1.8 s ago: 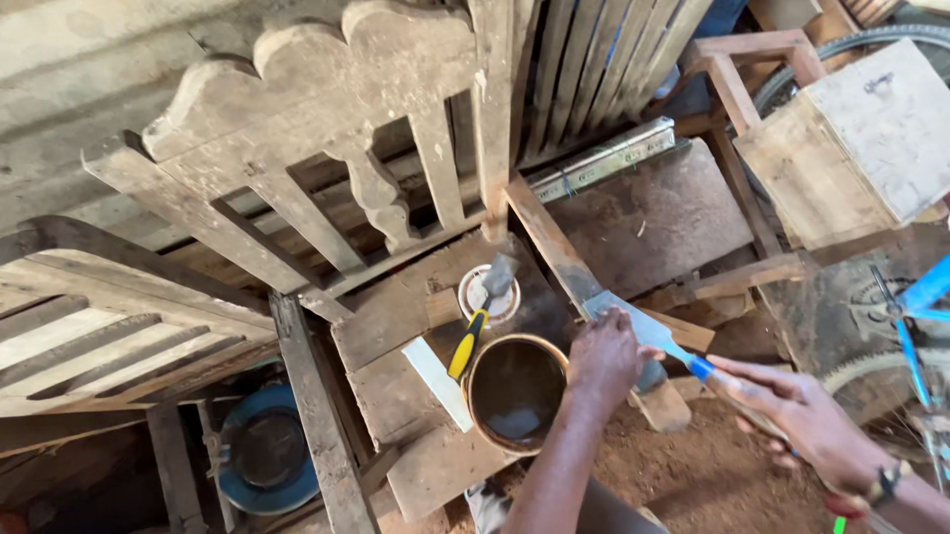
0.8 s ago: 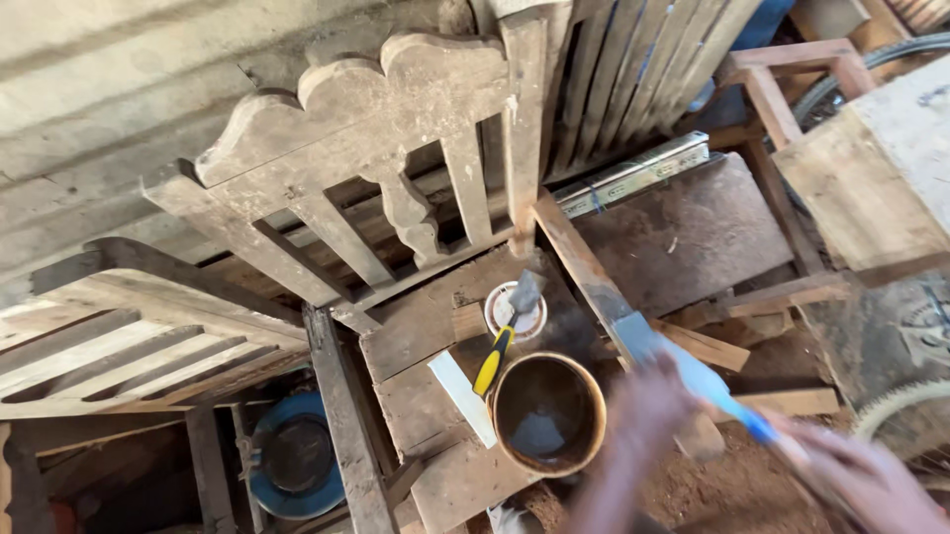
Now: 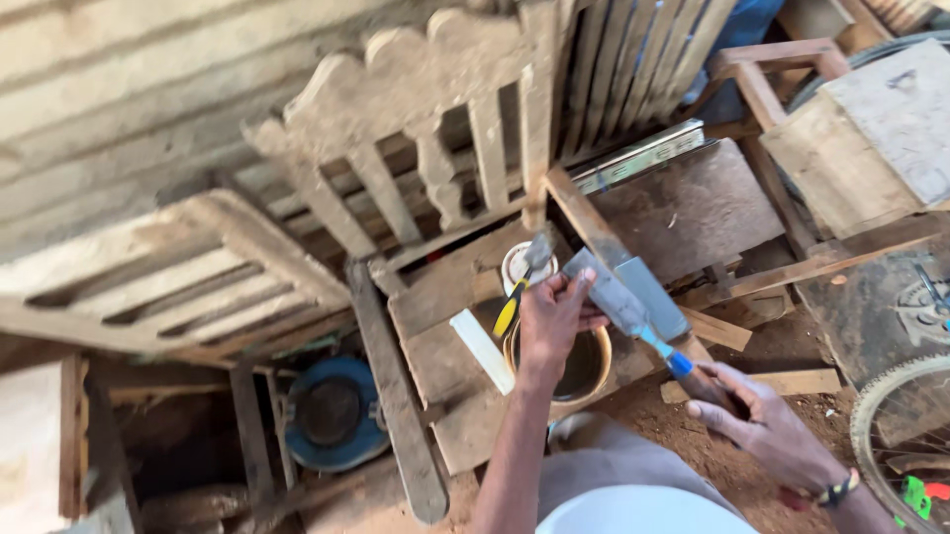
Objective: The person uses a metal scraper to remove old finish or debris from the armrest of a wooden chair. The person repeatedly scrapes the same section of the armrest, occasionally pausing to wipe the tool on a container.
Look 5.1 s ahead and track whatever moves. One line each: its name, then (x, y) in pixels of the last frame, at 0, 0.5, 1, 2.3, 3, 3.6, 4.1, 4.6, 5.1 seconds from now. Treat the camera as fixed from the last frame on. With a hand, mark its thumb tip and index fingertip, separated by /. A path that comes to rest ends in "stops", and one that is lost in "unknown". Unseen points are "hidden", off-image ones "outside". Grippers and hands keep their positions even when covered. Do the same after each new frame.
wide metal chisel with blue handle: (663, 350) (643, 343) (645, 354) (663, 379) (686, 366) (686, 359) (689, 359) (714, 347) (732, 335)
left hand: (589, 275)/(595, 287) (554, 275)/(558, 290) (555, 300)/(553, 307) (625, 313)/(619, 311) (693, 300)/(670, 308) (664, 271)/(679, 290) (649, 267)/(686, 282) (633, 264)/(671, 274) (632, 295)/(644, 280)
right hand: (688, 411)/(691, 373) (684, 392)/(684, 352) (693, 394)/(682, 357) (685, 393)/(646, 392) (686, 376)/(661, 368) (687, 368)/(662, 356) (689, 370)/(669, 355) (710, 360)/(711, 343) (738, 353)/(752, 317)

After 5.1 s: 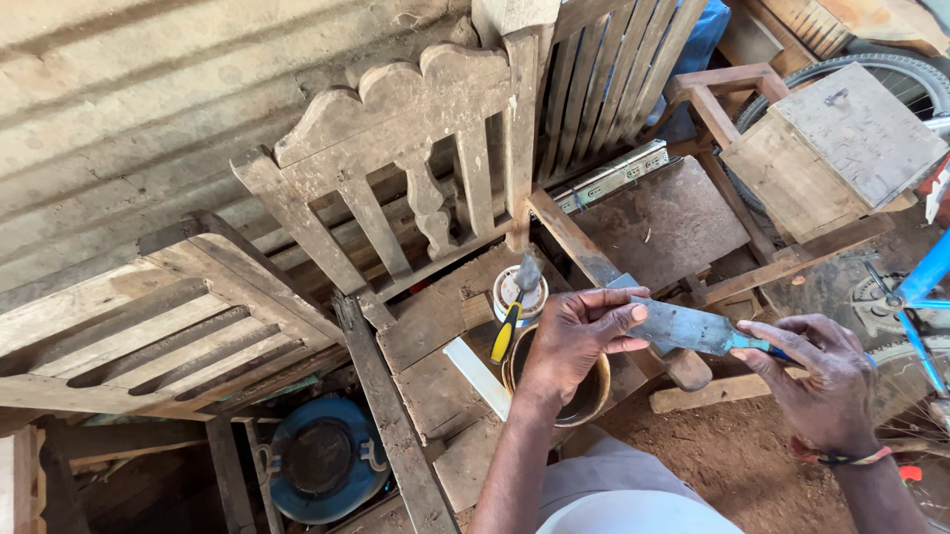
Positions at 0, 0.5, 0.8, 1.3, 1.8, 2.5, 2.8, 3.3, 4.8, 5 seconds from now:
wide metal chisel with blue handle: (735, 340) (736, 344) (745, 349) (751, 351) (743, 349) (729, 361) (732, 363) (728, 361) (725, 341) (696, 341)
left hand: (636, 310)/(644, 293) (645, 324)/(649, 308) (640, 327)/(652, 316) (633, 321)/(649, 316) (642, 312)/(656, 297) (666, 303)/(673, 280) (683, 300)/(682, 274) (677, 299)/(669, 268) (625, 290)/(619, 286) (562, 317)/(552, 320)
right hand: (740, 356)/(748, 320) (743, 362)/(746, 325) (750, 363)/(752, 328) (754, 365)/(756, 328) (748, 367)/(738, 336) (744, 371)/(714, 371) (745, 376)/(714, 374) (742, 375)/(712, 364) (745, 360)/(730, 346) (709, 362)/(710, 343)

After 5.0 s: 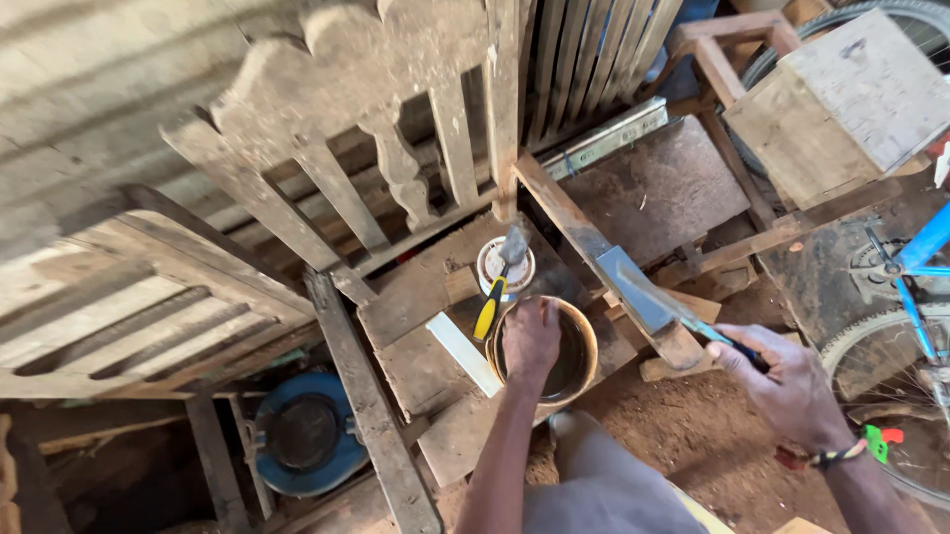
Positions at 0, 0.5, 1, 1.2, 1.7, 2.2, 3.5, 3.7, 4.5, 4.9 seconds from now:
wide metal chisel with blue handle: (701, 328) (639, 349) (622, 345) (637, 357) (716, 370) (747, 369) (726, 344) (715, 323) (723, 365) (686, 298)
left hand: (557, 300)/(546, 303) (528, 327)/(525, 335) (589, 353)/(578, 322) (571, 336)/(559, 313) (623, 308)/(625, 309) (649, 297)/(651, 308) (627, 281)/(633, 278) (647, 299)/(637, 275) (698, 354)/(670, 316) (660, 291)/(651, 277)
right hand: (714, 352)/(716, 331) (650, 366)/(656, 346) (635, 362)/(634, 344) (652, 373)/(651, 353) (730, 396)/(734, 367) (768, 403)/(765, 367) (767, 379)/(758, 359) (742, 356)/(740, 335) (763, 397)/(755, 378) (726, 328)/(720, 316)

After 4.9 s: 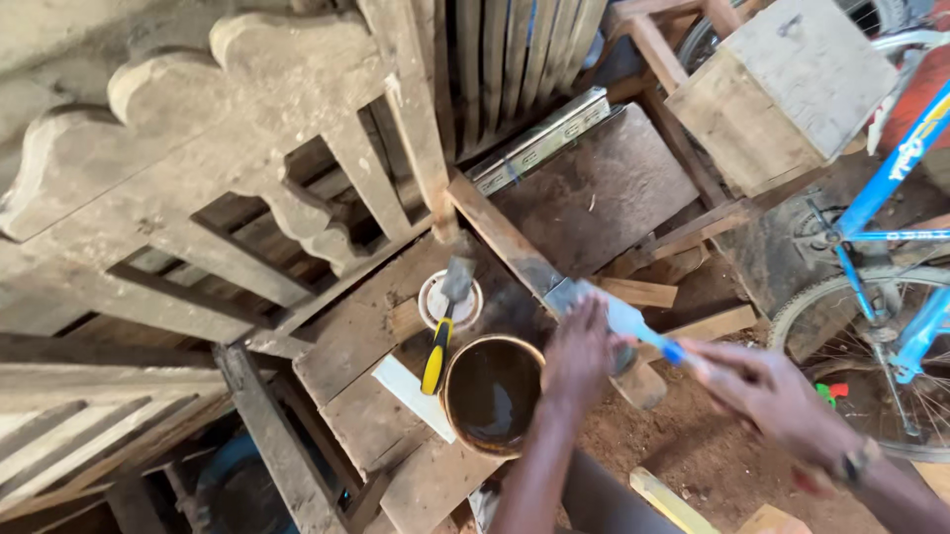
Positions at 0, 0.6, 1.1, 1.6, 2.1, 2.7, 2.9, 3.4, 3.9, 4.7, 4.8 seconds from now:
wide metal chisel with blue handle: (661, 343) (654, 353) (635, 333) (641, 318) (672, 331) (666, 316) (690, 369) (661, 339) (637, 328) (713, 437) (693, 406)
left hand: (631, 339)/(618, 315) (628, 357)/(618, 342) (606, 332)/(597, 307) (614, 319)/(595, 295) (646, 337)/(616, 302) (640, 318)/(608, 284) (663, 379)/(640, 354) (638, 343)/(610, 328) (615, 330)/(580, 296) (657, 405)/(624, 361) (645, 398)/(637, 376)
right hand: (711, 383)/(700, 361) (708, 395)/(690, 367) (689, 370)/(677, 349) (697, 356)/(684, 338) (720, 371)/(706, 355) (715, 350)/(701, 332) (741, 409)/(720, 378) (714, 379)/(699, 351) (695, 363)/(683, 344) (724, 428)/(710, 390) (719, 418)/(703, 380)

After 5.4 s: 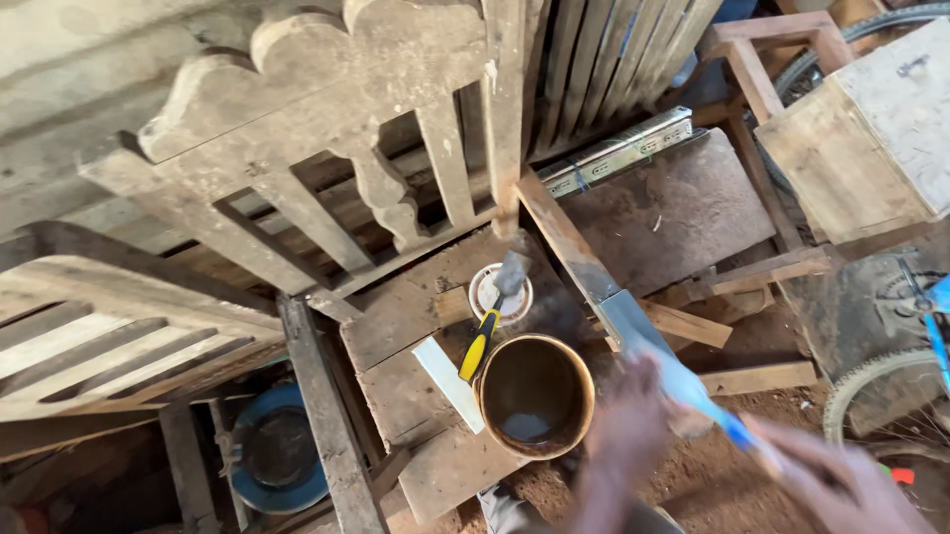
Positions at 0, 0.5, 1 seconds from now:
wide metal chisel with blue handle: (721, 417) (729, 448) (718, 446)
left hand: (674, 399)/(645, 357) (672, 423)/(648, 378) (672, 423)/(636, 374)
right hand: (764, 454)/(742, 421) (753, 466)/(735, 426) (752, 472)/(739, 435)

